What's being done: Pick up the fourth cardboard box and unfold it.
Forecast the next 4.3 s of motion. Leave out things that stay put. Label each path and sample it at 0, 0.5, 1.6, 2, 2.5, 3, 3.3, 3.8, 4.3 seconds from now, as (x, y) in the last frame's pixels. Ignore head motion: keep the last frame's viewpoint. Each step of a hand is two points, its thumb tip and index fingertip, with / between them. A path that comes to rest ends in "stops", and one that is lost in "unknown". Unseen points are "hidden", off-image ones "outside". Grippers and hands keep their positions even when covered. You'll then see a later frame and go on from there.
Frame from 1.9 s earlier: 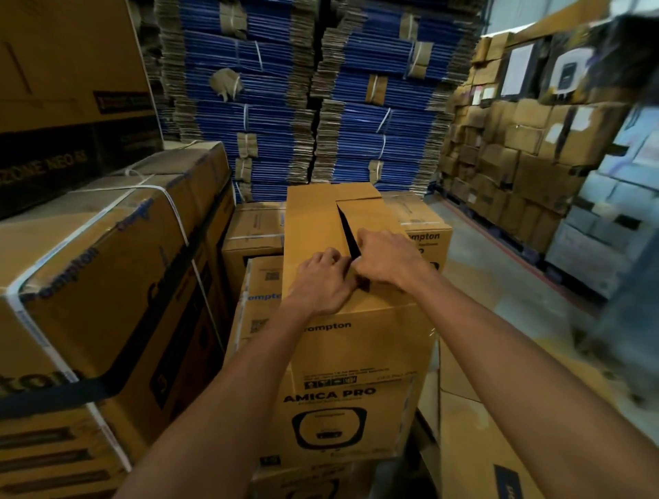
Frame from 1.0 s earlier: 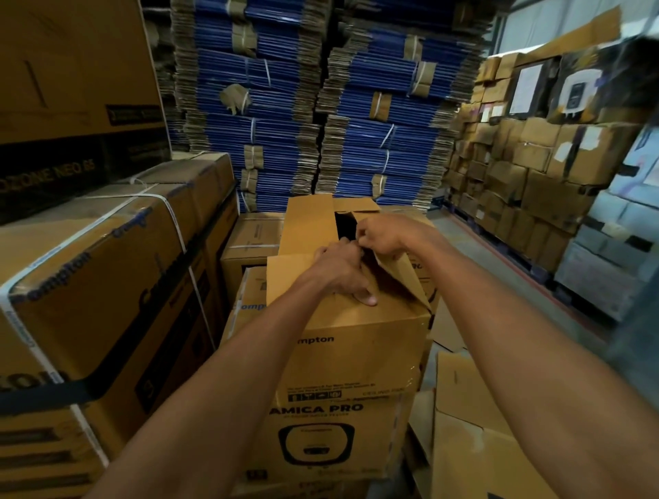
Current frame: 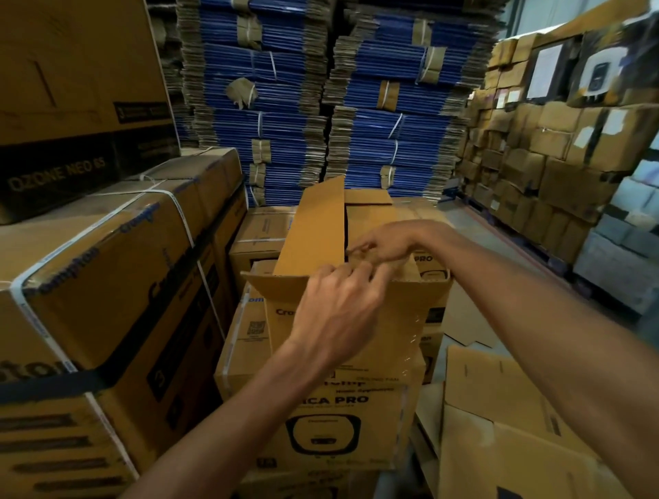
brown Crompton ceiling fan box: (348, 283) (340, 276) (349, 283) (347, 276) (342, 269) (348, 268) (348, 267) (360, 261) (362, 263)
left hand: (372, 294)/(378, 269) (375, 329)/(368, 320) (348, 267)/(341, 254) (268, 214)/(265, 214) (234, 263)/(235, 243) (306, 242)/(318, 224) (275, 237)/(278, 203) (364, 273)/(374, 249) (328, 243)/(326, 272)
right hand: (361, 266)/(346, 256) (352, 318)/(336, 272) (340, 339)/(337, 295) (348, 332)/(341, 296) (385, 317)/(364, 279) (342, 295)/(341, 298) (412, 276)/(421, 281) (397, 262)/(383, 248) (354, 288)/(338, 270)

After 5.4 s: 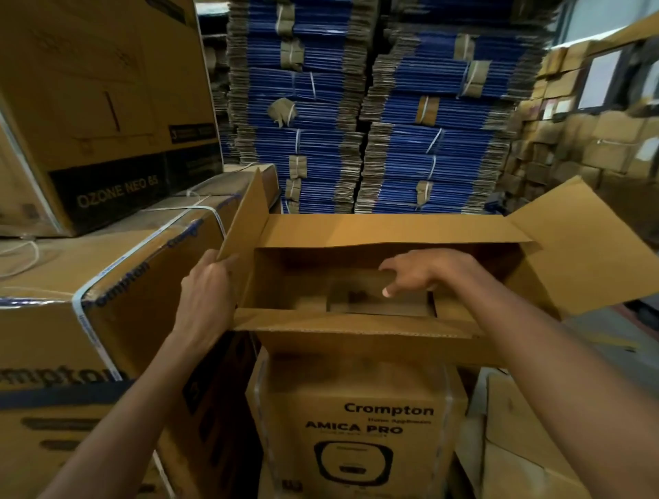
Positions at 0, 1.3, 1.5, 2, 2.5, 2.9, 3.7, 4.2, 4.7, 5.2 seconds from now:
brown Crompton ceiling fan box: (386, 283) (380, 266) (387, 268) (391, 268) (386, 267) (391, 245) (374, 297) (373, 231) (384, 238) (395, 226)
left hand: (234, 275)/(239, 257) (253, 251)/(258, 237) (235, 237)/(238, 217) (251, 276)/(253, 268) (298, 327)/(281, 303) (296, 313)/(268, 288) (268, 308)/(251, 292) (282, 253)/(243, 228) (295, 248)/(257, 251) (306, 185)/(278, 162)
right hand: (384, 292)/(379, 265) (406, 202)/(401, 191) (422, 232)/(411, 226) (478, 346)/(473, 323) (484, 331)/(523, 320) (493, 309)/(528, 289) (504, 283)/(514, 289) (498, 204)/(534, 197) (374, 325)/(374, 289) (403, 344)/(390, 337)

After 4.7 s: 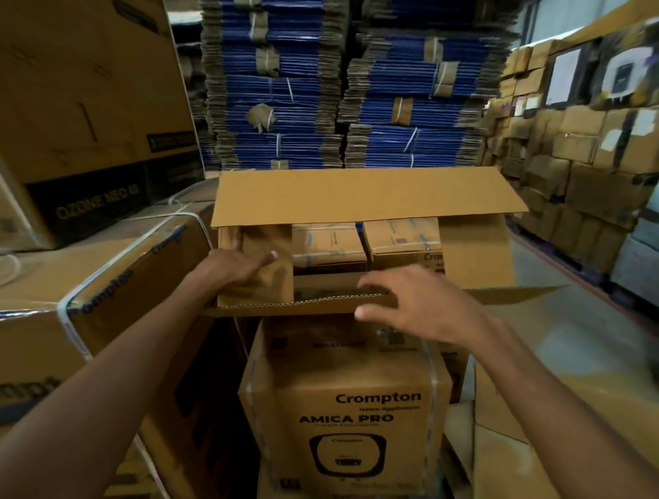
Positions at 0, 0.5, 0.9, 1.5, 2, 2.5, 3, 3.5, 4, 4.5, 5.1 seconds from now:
brown Crompton ceiling fan box: (360, 231) (370, 218) (371, 220) (354, 205) (352, 202) (355, 203) (349, 208) (376, 199) (358, 255) (338, 246) (344, 289)
left hand: (278, 246)/(241, 252) (284, 184)/(256, 164) (307, 242)/(267, 169) (222, 193)/(214, 151) (226, 239)/(210, 185) (226, 241)/(210, 190) (218, 243)/(192, 193) (286, 238)/(287, 187) (395, 294)/(378, 249) (338, 244)/(335, 263) (296, 318)/(290, 319)
right hand: (354, 311)/(353, 279) (384, 330)/(371, 323) (388, 320)/(373, 305) (388, 284)/(371, 277) (367, 243)/(372, 238) (504, 206)/(516, 214) (356, 297)/(372, 273) (403, 202)/(406, 210) (384, 197)/(387, 206) (377, 240)/(369, 242) (408, 307)/(403, 312)

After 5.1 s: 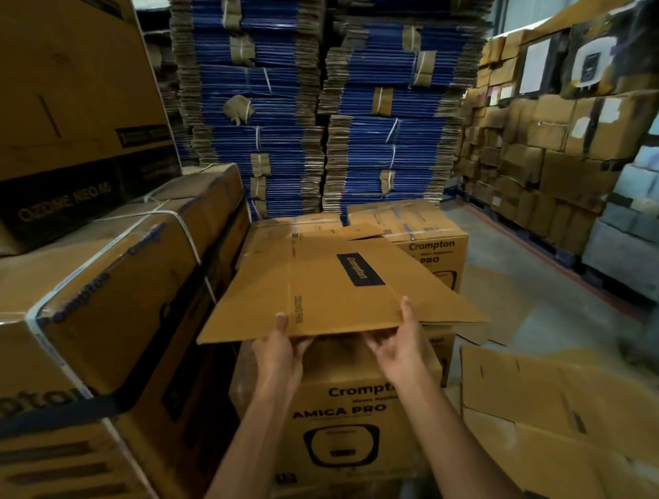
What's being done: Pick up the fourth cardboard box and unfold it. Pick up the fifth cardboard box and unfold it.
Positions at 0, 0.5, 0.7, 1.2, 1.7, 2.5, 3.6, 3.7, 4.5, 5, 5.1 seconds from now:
brown Crompton ceiling fan box: (335, 283) (346, 296) (359, 296) (455, 302) (599, 381) outside (577, 459) stops
left hand: (287, 315)/(279, 316) (292, 336)/(284, 334) (297, 338)/(286, 330) (429, 362)/(408, 344) outside/(618, 475) outside outside outside outside unknown
right hand: (399, 298)/(394, 303) (409, 324)/(403, 332) (422, 331)/(414, 338) (615, 377)/(594, 375) outside outside outside outside outside outside outside

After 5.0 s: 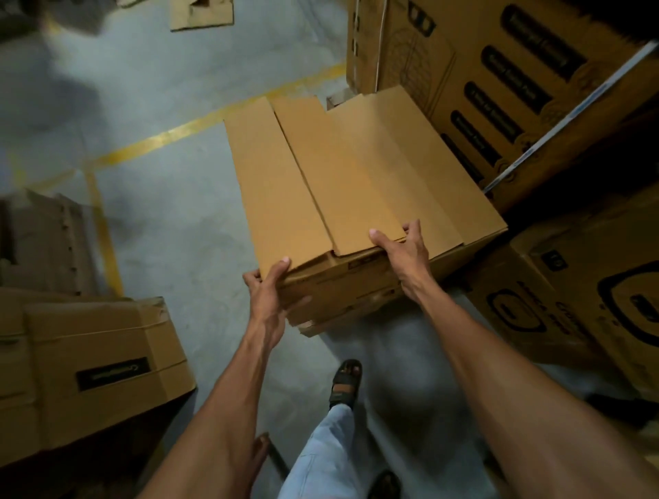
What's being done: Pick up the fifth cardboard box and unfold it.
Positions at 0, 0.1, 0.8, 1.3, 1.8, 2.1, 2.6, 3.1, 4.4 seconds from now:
brown Crompton ceiling fan box: (314, 206) (317, 209) hidden hidden hidden hidden hidden outside hidden
left hand: (289, 262)/(271, 274) (284, 258)/(264, 269) outside unknown
right hand: (372, 230)/(397, 228) (376, 231)/(402, 228) outside unknown

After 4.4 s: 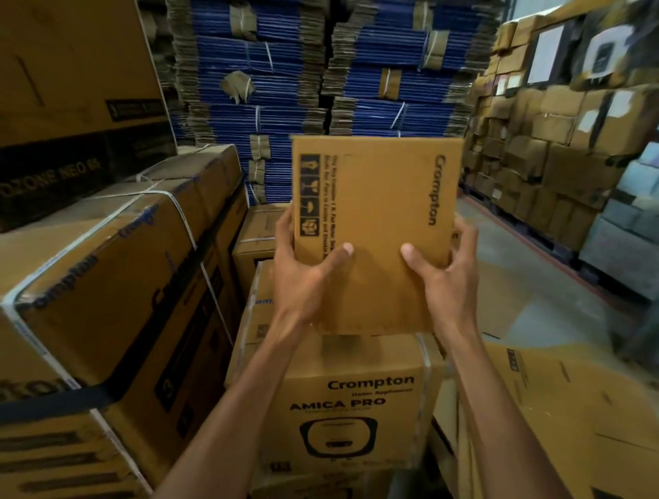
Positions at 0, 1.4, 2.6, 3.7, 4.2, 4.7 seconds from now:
brown Crompton ceiling fan box: (373, 231) (357, 279) (359, 279) (357, 279) (356, 279) (362, 286)
left hand: (351, 246)/(296, 204) (348, 269)/(350, 265) (409, 295)/(392, 280) (405, 284)/(412, 246) (425, 338)/(414, 332) (371, 319)/(371, 310)
right hand: (401, 243)/(443, 217) (345, 304)/(346, 289) (359, 250)/(367, 250) (373, 236)/(367, 242) (378, 328)/(364, 263) (371, 341)/(371, 275)

